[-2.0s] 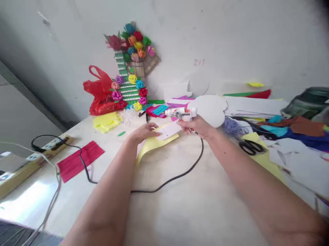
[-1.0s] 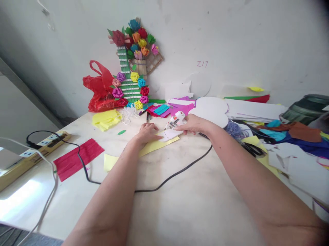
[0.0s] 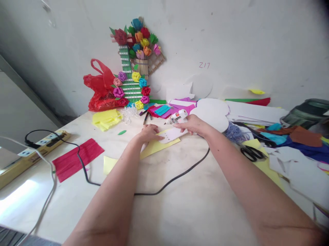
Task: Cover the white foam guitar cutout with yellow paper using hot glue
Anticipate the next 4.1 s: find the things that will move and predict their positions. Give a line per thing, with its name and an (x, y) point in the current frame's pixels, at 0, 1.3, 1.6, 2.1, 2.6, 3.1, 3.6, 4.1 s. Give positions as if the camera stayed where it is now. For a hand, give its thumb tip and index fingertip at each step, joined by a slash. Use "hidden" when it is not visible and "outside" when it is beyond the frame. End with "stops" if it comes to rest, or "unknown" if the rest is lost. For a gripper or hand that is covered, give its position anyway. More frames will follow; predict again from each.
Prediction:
white hot glue gun: (179, 117) (226, 99) (214, 120) (215, 113) (215, 104) (167, 126) (158, 126) (160, 132)
foam guitar cutout, white with one yellow side: (204, 115) (190, 112) (183, 105) (196, 114) (192, 145) (203, 143) (191, 147) (192, 148)
long yellow paper strip: (149, 149) (138, 142) (140, 140) (136, 145) (126, 150) (127, 154) stops
left hand: (163, 139)/(158, 135) (151, 128)/(145, 125) (150, 125)/(143, 123) (148, 133)/(144, 129) (144, 142)/(142, 140) (144, 149)/(143, 139) (145, 150)/(144, 134) (146, 150)/(143, 130)
right hand: (174, 126)/(180, 126) (215, 101)/(212, 104) (208, 121)/(208, 121) unknown

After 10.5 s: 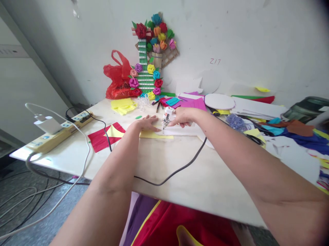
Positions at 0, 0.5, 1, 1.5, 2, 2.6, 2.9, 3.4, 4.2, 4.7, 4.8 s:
right hand: (169, 127)/(174, 121) (167, 129)/(173, 124) (168, 129)/(176, 127) (169, 128)/(175, 126) (167, 130)/(175, 126) (169, 127)/(175, 123) (173, 125)/(182, 123) (171, 127)/(176, 123) (170, 129)/(175, 124) (169, 130)/(172, 124) (169, 130)/(172, 125)

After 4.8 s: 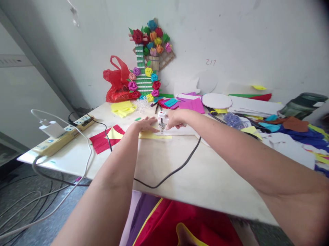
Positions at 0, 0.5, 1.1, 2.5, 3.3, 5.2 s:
white hot glue gun: (163, 119) (164, 118) (162, 119) (168, 118) (164, 121) (174, 106)
right hand: (167, 131)/(170, 125) (167, 132)/(172, 127) (166, 132)/(171, 126) (169, 130)/(174, 125) (168, 132)/(174, 128) (171, 123)/(177, 121)

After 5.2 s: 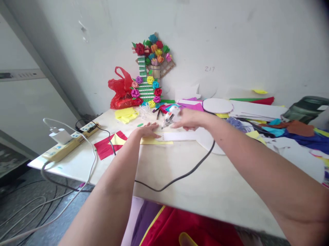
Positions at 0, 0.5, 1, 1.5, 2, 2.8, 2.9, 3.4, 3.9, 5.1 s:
white hot glue gun: (172, 115) (194, 115) (200, 115) (205, 114) (219, 106) (185, 131) (184, 132) (194, 131) (194, 131) (183, 134)
foam guitar cutout, white with one yellow side: (199, 137) (199, 137) (200, 141) (201, 142) (217, 120) (185, 74) (188, 77) (205, 66) (211, 81) (164, 80)
long yellow paper strip: (145, 141) (145, 141) (146, 150) (147, 151) (144, 135) (161, 135) (162, 136) (168, 149) (169, 140) (163, 142)
left hand: (159, 138)/(159, 126) (161, 138)/(157, 131) (161, 142)/(157, 140) (163, 146)/(160, 143) (161, 127)/(158, 124) (163, 114)/(158, 115) (165, 115)/(160, 116) (175, 120)/(174, 121) (175, 119)/(180, 127) (168, 125)/(166, 119)
right hand: (171, 130)/(177, 128) (186, 123)/(189, 125) (188, 120)/(189, 125) (191, 118)/(193, 123) (201, 112)/(201, 117) (186, 135)/(186, 127) (185, 135)/(185, 127) (189, 112)/(187, 104) (189, 112)/(187, 110) (186, 138)/(185, 132)

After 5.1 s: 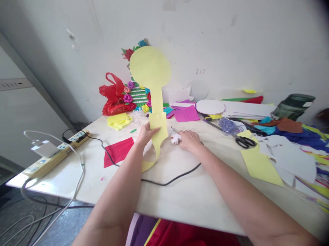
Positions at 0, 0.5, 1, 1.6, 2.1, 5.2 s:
white hot glue gun: (176, 137) (190, 122) (184, 127) (190, 123) (187, 126) hidden
foam guitar cutout, white with one yellow side: (155, 83) (158, 90) (164, 96) (183, 110) (194, 123) (193, 120)
long yellow paper strip: (157, 147) (159, 149) (158, 151) (154, 149) (151, 144) (153, 145)
left hand: (161, 129)/(159, 123) (161, 131)/(161, 126) (163, 134)/(163, 128) (165, 139)/(166, 134) (160, 139)/(161, 130) (163, 141)/(157, 130)
right hand: (181, 141)/(180, 135) (186, 129)/(188, 129) (180, 134)/(185, 139) (188, 132)/(186, 133) (185, 134)/(186, 136) unknown

